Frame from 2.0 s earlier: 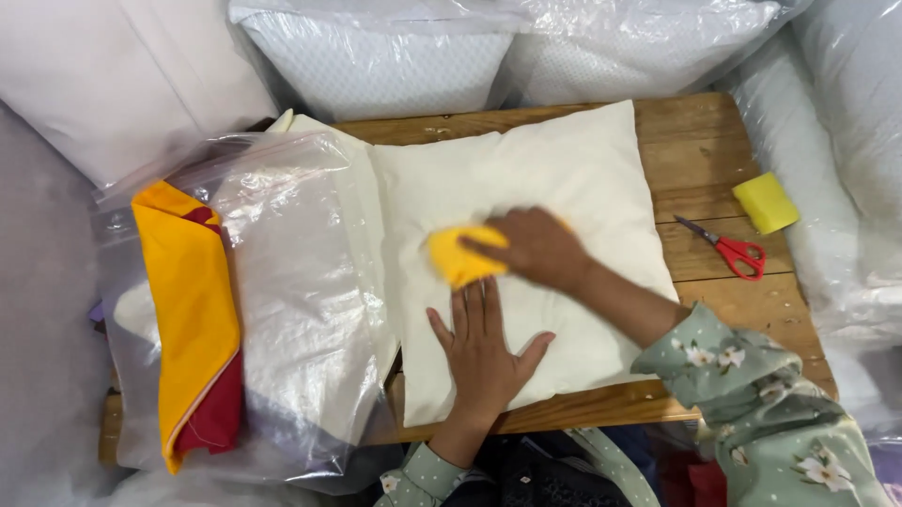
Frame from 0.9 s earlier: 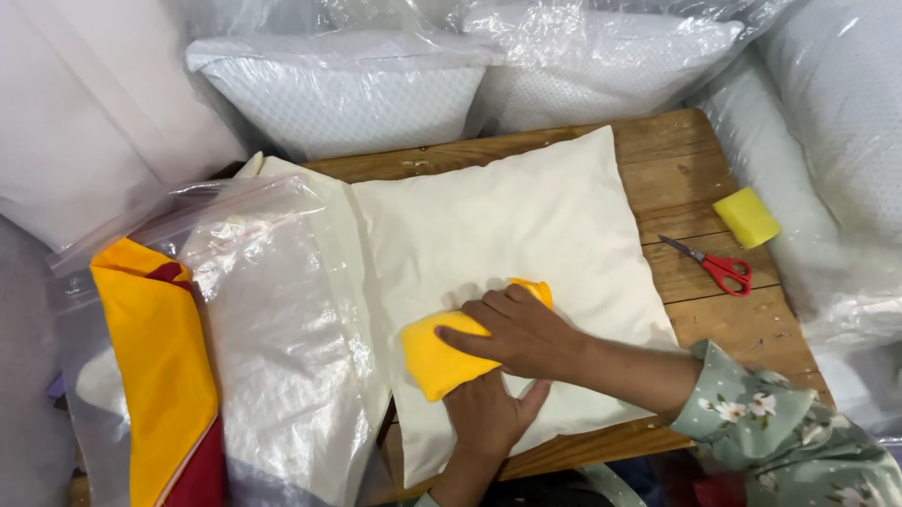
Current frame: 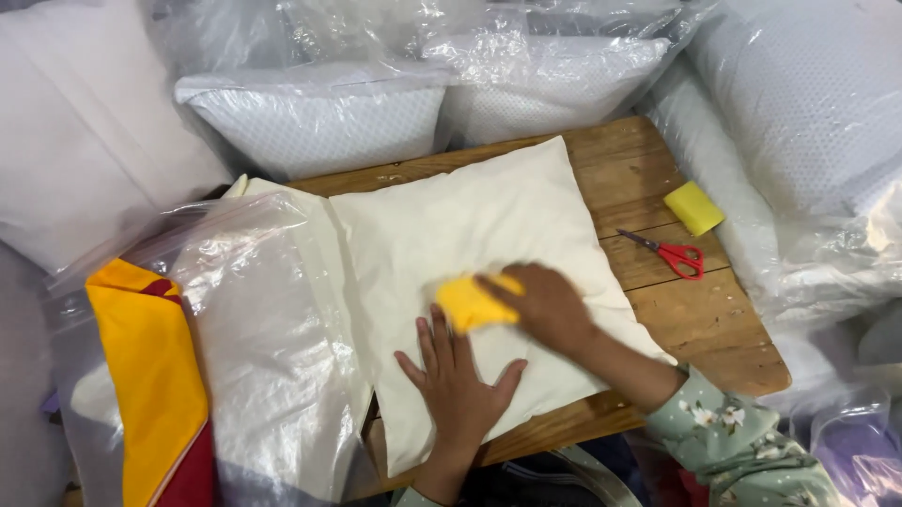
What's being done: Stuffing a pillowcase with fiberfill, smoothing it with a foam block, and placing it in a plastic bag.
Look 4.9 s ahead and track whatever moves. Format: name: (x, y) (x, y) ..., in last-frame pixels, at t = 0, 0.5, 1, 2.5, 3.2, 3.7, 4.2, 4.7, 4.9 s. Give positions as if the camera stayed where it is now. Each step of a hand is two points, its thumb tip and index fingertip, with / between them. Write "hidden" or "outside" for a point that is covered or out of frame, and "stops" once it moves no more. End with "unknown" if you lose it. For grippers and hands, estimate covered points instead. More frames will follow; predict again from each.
cream pillow: (476, 296) (471, 299) (473, 301) (484, 284) (489, 290) (482, 305) (488, 296) (517, 291) (489, 304)
folded yellow cloth: (476, 301) (475, 329) (660, 286) (439, 381) (507, 273) (665, 350) (653, 307) (818, 129) (631, 200)
left hand: (522, 362)/(463, 321) (462, 390)/(413, 337) (468, 359)/(422, 323) (526, 376)/(476, 323) (529, 369)/(490, 321) (515, 408)/(476, 345) (361, 416)/(365, 380) (244, 209)/(220, 193) (392, 243)/(321, 193)
right hand: (510, 306)/(479, 277) (511, 367)/(493, 301) (668, 320)/(689, 274) (466, 371)/(438, 343) (537, 282)/(526, 254) (673, 358)/(665, 348) (646, 324)/(654, 311) (723, 150)/(689, 132) (628, 180)/(629, 179)

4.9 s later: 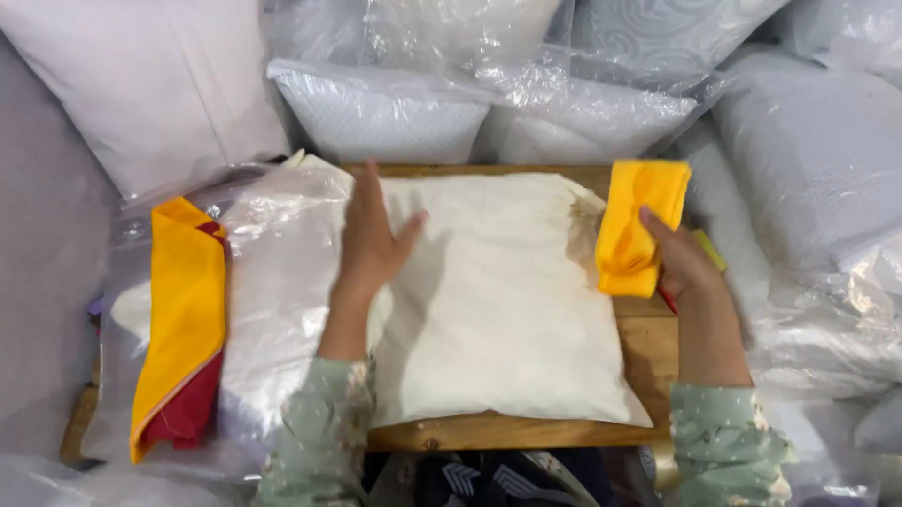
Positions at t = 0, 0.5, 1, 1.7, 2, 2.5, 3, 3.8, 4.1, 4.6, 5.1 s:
cream pillow: (493, 299) (496, 271) (494, 277) (488, 272) (496, 279) (496, 281) (503, 281) (490, 283) (497, 279) (503, 285) (502, 275)
folded yellow cloth: (638, 225) (467, 317) (575, 155) (397, 165) (439, 333) (484, 275) (664, 226) (636, 336) (727, 335) (606, 203) (468, 299)
left hand: (420, 215)/(371, 160) (521, 337)/(484, 278) (525, 342)/(465, 277) (521, 340)/(461, 282) (523, 352)/(468, 289) (526, 349)/(467, 294) (529, 375)/(465, 290) (499, 396)/(432, 314) (509, 371)/(448, 296) (534, 344)/(509, 297) (536, 345)/(506, 303)
right hand: (637, 203)/(640, 208) (500, 324)/(478, 287) (585, 180)/(598, 152) (416, 182)/(412, 154) (465, 318)/(448, 298) (509, 294)/(503, 253) (669, 247)/(689, 223) (644, 358)/(666, 343) (720, 352)/(747, 346) (620, 225)/(633, 204) (502, 282)/(478, 274)

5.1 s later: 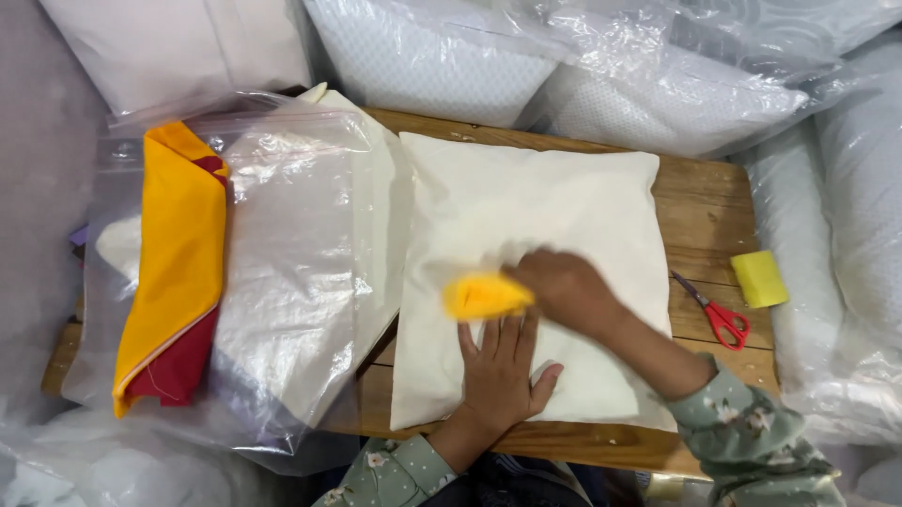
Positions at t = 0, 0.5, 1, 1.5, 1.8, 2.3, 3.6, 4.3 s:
folded yellow cloth: (488, 296) (487, 303) (453, 236) (504, 101) (503, 368) (551, 356) (530, 369) (520, 240)
left hand: (558, 364)/(532, 312) (558, 361)/(535, 315) (558, 361)/(533, 304) (558, 363)/(534, 305) (554, 365)/(541, 309) (547, 366)/(534, 306) (578, 399)/(536, 316) (585, 393)/(545, 314)
right hand: (529, 281)/(505, 270) (501, 301)/(494, 280) (464, 231)/(463, 214) (515, 121)/(532, 104) (514, 357)/(504, 343) (585, 367)/(583, 333) (564, 368)/(559, 349) (538, 248)/(551, 213)

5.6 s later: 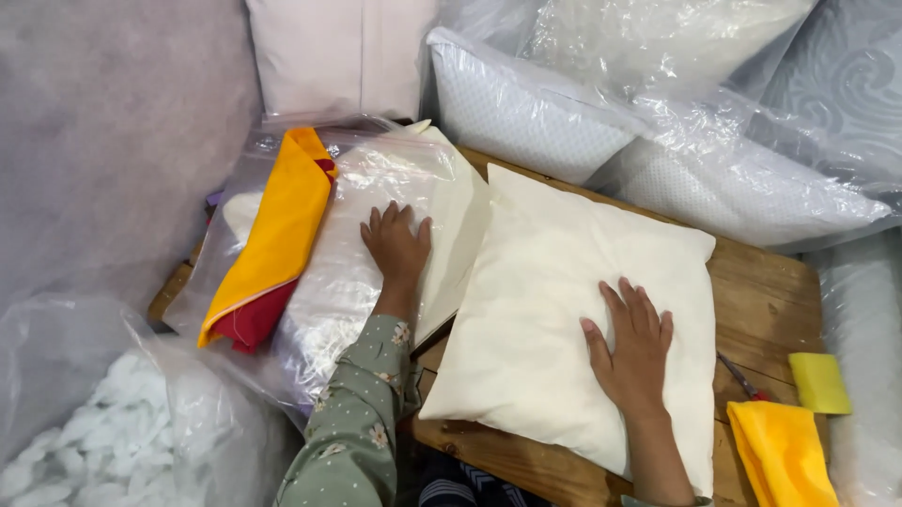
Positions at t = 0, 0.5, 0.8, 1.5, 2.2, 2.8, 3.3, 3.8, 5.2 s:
cream pillow: (581, 327) (581, 327) (581, 327) (581, 327) (581, 327) (581, 327) (562, 324) (617, 345) (546, 406)
clear plastic zip bag: (352, 268) (366, 250) (352, 209) (518, 292) (512, 308) (542, 257) (495, 131) (402, 148) (377, 218)
left hand: (427, 222)/(408, 209) (382, 193)/(382, 194) (291, 109)/(293, 115) (572, 447)/(567, 421) (609, 347)/(596, 334) (448, 246)/(464, 253) (443, 135)/(465, 133) (516, 301)/(498, 244) (495, 309)/(522, 296)
right hand: (587, 321)/(601, 290) (588, 321)/(605, 292) (586, 321)/(603, 294) (634, 332)/(636, 305) (577, 365)/(593, 335) (642, 332)/(630, 342) (691, 303)/(719, 311) (709, 314)/(752, 274) (553, 404)/(571, 367)

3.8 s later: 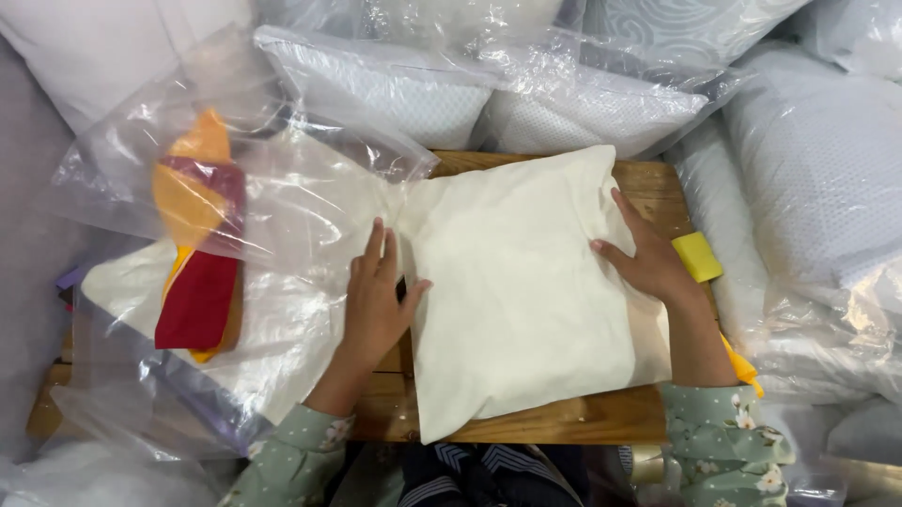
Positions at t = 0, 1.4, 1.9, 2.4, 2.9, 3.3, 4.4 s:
cream pillow: (528, 289) (482, 367) (484, 363) (474, 389) (475, 359) (491, 357) (561, 346)
clear plastic zip bag: (247, 169) (252, 244) (230, 257) (300, 257) (413, 221) (464, 207) (487, 205)
left hand: (423, 282)/(388, 234) (404, 297)/(424, 276) (389, 278)/(394, 252) (430, 297)/(465, 244) (424, 305)/(479, 285) (380, 299)/(374, 295) (442, 294)/(440, 281)
right hand: (589, 236)/(614, 190) (481, 364)/(487, 324) (453, 238)/(485, 206) (444, 307)/(427, 298) (513, 272)/(536, 224) (533, 285)/(563, 235) (466, 350)/(479, 291)

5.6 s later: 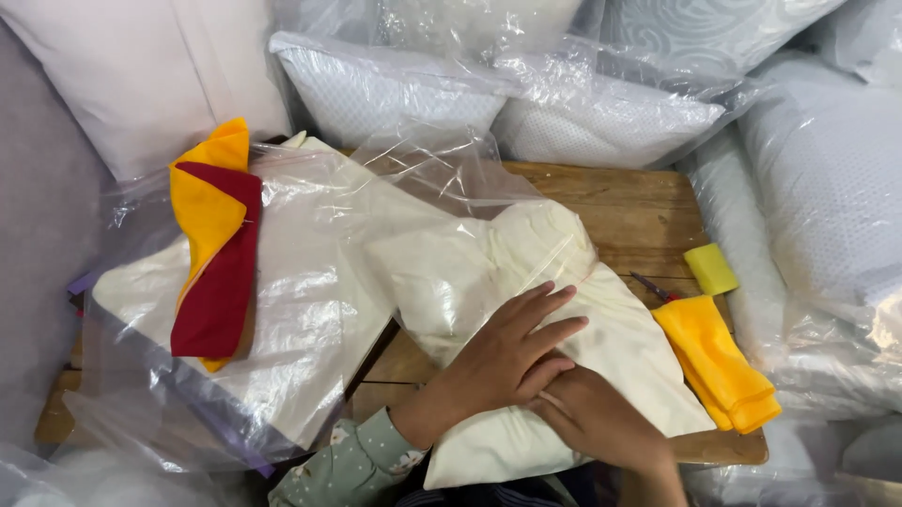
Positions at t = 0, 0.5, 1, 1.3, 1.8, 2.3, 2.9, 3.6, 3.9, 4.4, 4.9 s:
cream pillow: (528, 338) (494, 331) (496, 310) (503, 324) (498, 316) (505, 290) (533, 311) (549, 240) (504, 283) (500, 288) (483, 265)
clear plastic zip bag: (465, 232) (454, 239) (500, 217) (510, 216) (502, 230) (512, 229) (530, 238) (540, 223) (499, 245) (490, 249) (481, 258)
left hand: (568, 358)/(579, 320) (526, 262)/(536, 238) (551, 383)/(591, 360) (519, 340)/(575, 323) (550, 335)/(576, 301) (484, 364)/(550, 337) (454, 337)/(443, 289) (482, 339)/(494, 330) (502, 345)/(486, 317) (518, 355)/(519, 342) (514, 382)/(522, 376)
right hand: (548, 378)/(537, 339) (549, 327)/(568, 304) (536, 339)/(537, 307) (546, 364)/(559, 313) (516, 323)/(530, 281) (504, 271)/(530, 223) (500, 442)/(490, 362) (523, 297)/(509, 268) (492, 380)/(485, 311) (528, 351)/(483, 321) (489, 355)/(466, 310)

